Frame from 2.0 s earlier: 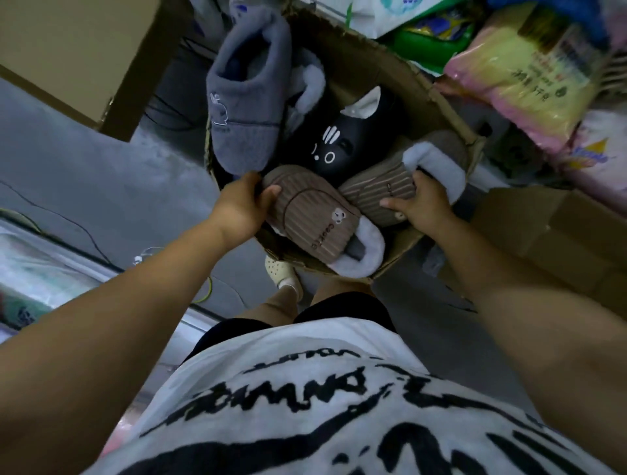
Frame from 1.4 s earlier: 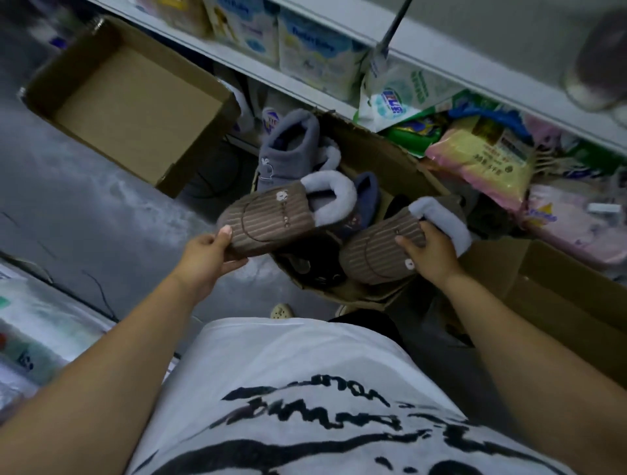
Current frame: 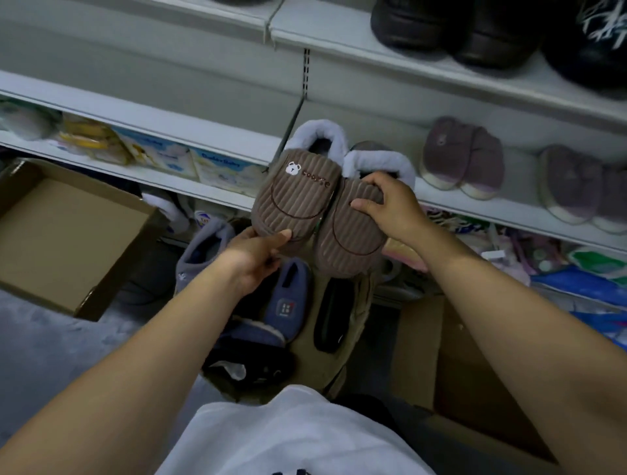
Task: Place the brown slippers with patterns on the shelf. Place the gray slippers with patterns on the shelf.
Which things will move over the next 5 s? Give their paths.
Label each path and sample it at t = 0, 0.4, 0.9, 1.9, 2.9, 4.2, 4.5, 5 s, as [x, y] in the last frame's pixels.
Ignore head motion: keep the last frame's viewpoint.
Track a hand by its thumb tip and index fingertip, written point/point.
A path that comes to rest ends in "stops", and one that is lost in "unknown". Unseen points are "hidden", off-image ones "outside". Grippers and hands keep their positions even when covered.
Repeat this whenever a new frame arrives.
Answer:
brown ribbed bear slipper: [300, 186] [339, 147] [341, 148] [359, 116] [306, 133] stops
brown ribbed bear slipper: [362, 215] [382, 159] [395, 151] [396, 127] [344, 147] stops
gray plush rabbit slipper: [203, 252] [203, 252] [203, 252] [203, 252] [203, 252] [218, 272] [274, 291] [295, 314]
gray ribbed bear slipper: [241, 260] [241, 260] [241, 260] [241, 260] [241, 260] [241, 260] [241, 260] [224, 274]
left hand: [289, 235]/[283, 227] [325, 188]/[299, 188] [318, 192]/[290, 189] [347, 147]/[323, 158] [228, 255]/[226, 230] [180, 332]/[174, 309] [189, 327]/[177, 309] [214, 300]/[193, 308]
right hand: [351, 201]/[358, 190] [378, 153]/[380, 137] [365, 193]/[387, 196] [382, 163]/[388, 164] [303, 273]/[324, 245] [232, 304]/[233, 307] [272, 327]/[273, 328] [294, 343]/[296, 347]

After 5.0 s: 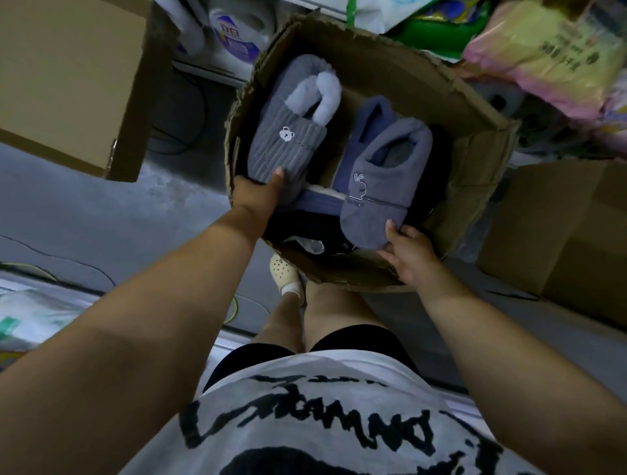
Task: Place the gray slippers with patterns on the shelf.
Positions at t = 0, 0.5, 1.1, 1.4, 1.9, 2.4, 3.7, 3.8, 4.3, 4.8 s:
gray plush rabbit slipper: [386, 183] [405, 172] [405, 172] [403, 178] [402, 181] [386, 193] [357, 111] [328, 104] outside outside
gray plush rabbit slipper: hidden [289, 114] [289, 114] [289, 114] [289, 114] [289, 113] [259, 92] [236, 81] [216, 48] outside
gray ribbed bear slipper: [292, 127] [332, 149] [348, 155] [334, 147] stops
left hand: [282, 166]/[252, 174] [316, 191]/[315, 198] [321, 197]/[321, 205] [306, 177]/[290, 175] [290, 146]/[276, 113] [271, 150]/[271, 139] [339, 194]/[322, 139] [314, 181]/[303, 132] outside outside
right hand: [386, 222]/[384, 224] [372, 197]/[369, 206] [368, 190]/[379, 197] [383, 196]/[405, 215] [388, 210]/[399, 226] [382, 223]/[382, 239] [381, 196]/[363, 185] [358, 187]/[344, 185] [177, 91]/[198, 69] outside

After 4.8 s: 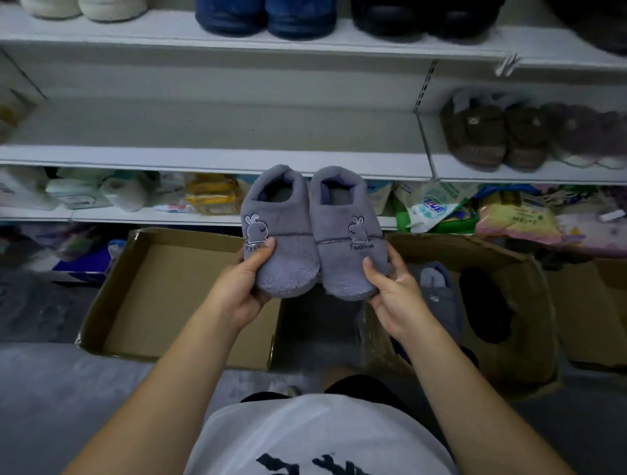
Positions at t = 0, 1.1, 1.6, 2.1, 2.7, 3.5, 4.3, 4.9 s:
gray plush rabbit slipper: [279, 231] [348, 145] [353, 137] [356, 130] stops
gray plush rabbit slipper: [347, 233] [390, 151] [393, 138] stops
left hand: [276, 242]/[277, 237] [364, 169]/[350, 149] [360, 181]/[333, 140] [367, 143]/[359, 140] [348, 167]/[330, 136] [352, 259]/[346, 222] [417, 306]/[401, 277] [396, 302]/[380, 281]
right hand: [361, 262]/[375, 240] [367, 182]/[415, 161] [377, 170]/[415, 151] [384, 167]/[411, 145] [389, 168]/[411, 144] [414, 304]/[442, 270] [492, 320]/[494, 307] [442, 312]/[440, 322]

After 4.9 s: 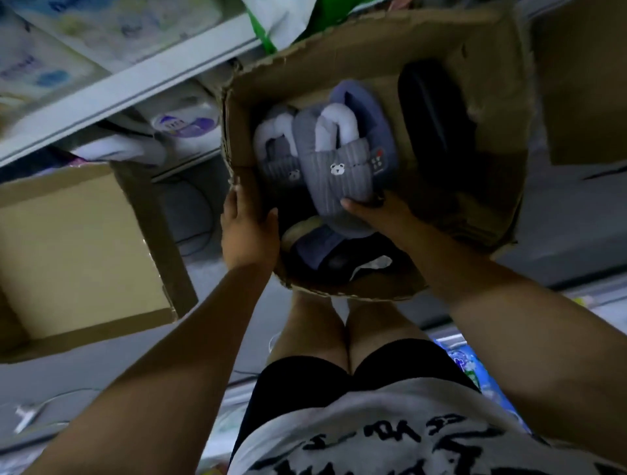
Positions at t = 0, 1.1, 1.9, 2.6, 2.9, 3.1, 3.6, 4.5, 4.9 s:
gray ribbed bear slipper: [335, 168] [354, 161] [373, 69] outside outside outside outside outside outside
gray ribbed bear slipper: [278, 152] [284, 161] [302, 195] [111, 431] outside outside outside outside outside
left hand: [272, 211]/[242, 183] [289, 184]/[281, 183] [269, 156]/[268, 210] outside outside outside outside outside outside
right hand: [343, 202]/[362, 189] [373, 186]/[380, 187] [463, 157]/[418, 135] outside/[6, 332] outside outside outside outside outside

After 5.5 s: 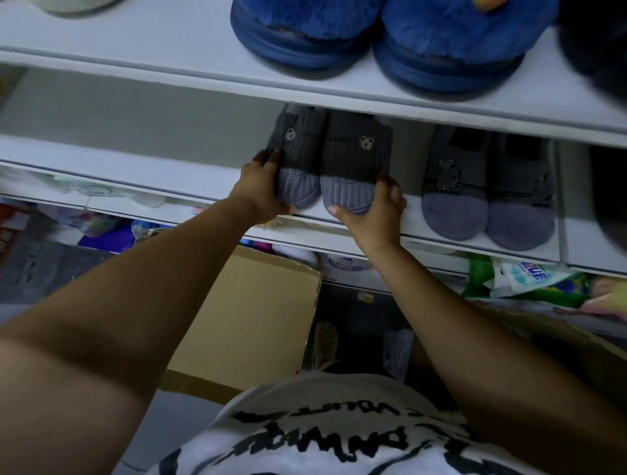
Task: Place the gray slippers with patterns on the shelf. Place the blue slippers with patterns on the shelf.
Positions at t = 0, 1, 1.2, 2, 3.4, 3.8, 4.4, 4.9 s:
gray ribbed bear slipper: [297, 155] [307, 167] stops
blue slipper with square patch: [500, 361] [500, 361] [500, 361] [500, 361] [491, 357] [489, 355] [487, 355] [514, 366]
blue slipper with square patch: [485, 468] [485, 468] [485, 468] [485, 468] [475, 428] [484, 413] [476, 404] [472, 401]
left hand: [295, 209]/[277, 148] outside/[156, 377] unknown
right hand: [330, 209]/[378, 175] outside unknown

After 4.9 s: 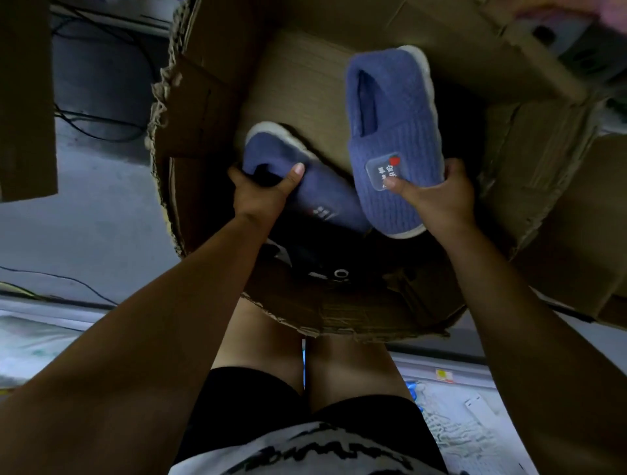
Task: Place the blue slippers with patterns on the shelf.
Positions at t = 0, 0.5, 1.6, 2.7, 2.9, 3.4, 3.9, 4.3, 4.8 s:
blue slipper with square patch: [395, 140] [383, 160] [556, 196] hidden hidden hidden hidden hidden hidden
blue slipper with square patch: [306, 181] [308, 165] [235, 218] hidden hidden hidden hidden hidden hidden
left hand: [299, 167]/[245, 165] [304, 188]/[281, 181] [201, 254]/[187, 205] unknown
right hand: [384, 181]/[425, 164] [385, 190]/[405, 171] [611, 332]/[564, 220] unknown

